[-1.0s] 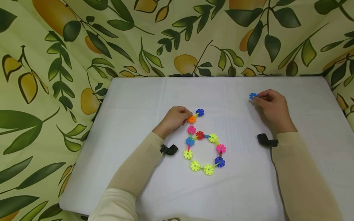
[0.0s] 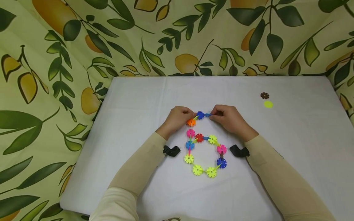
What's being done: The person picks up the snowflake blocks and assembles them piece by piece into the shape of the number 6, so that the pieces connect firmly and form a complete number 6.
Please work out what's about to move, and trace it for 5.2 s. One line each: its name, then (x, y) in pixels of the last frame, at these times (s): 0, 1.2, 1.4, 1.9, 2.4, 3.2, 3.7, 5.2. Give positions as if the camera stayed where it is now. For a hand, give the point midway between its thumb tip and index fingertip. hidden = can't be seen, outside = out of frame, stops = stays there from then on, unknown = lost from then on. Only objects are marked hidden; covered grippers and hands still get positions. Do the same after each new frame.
neon yellow snowflake block: (269, 104) (269, 104) (269, 104) (269, 104) (269, 104) (264, 104) (258, 104) (210, 114)
right hand: (213, 118) (209, 118) (209, 117) (236, 98) (275, 90) (271, 104) (263, 103) (216, 116)

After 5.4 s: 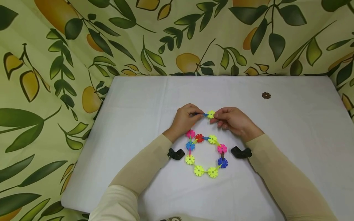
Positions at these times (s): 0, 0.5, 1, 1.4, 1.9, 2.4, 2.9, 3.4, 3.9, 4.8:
brown snowflake block: (266, 95) (266, 95) (266, 95) (266, 95) (265, 96) (233, 105) (215, 111) stops
right hand: (216, 117) (215, 115) (250, 94) (276, 88) (271, 96) (240, 106) (221, 113) stops

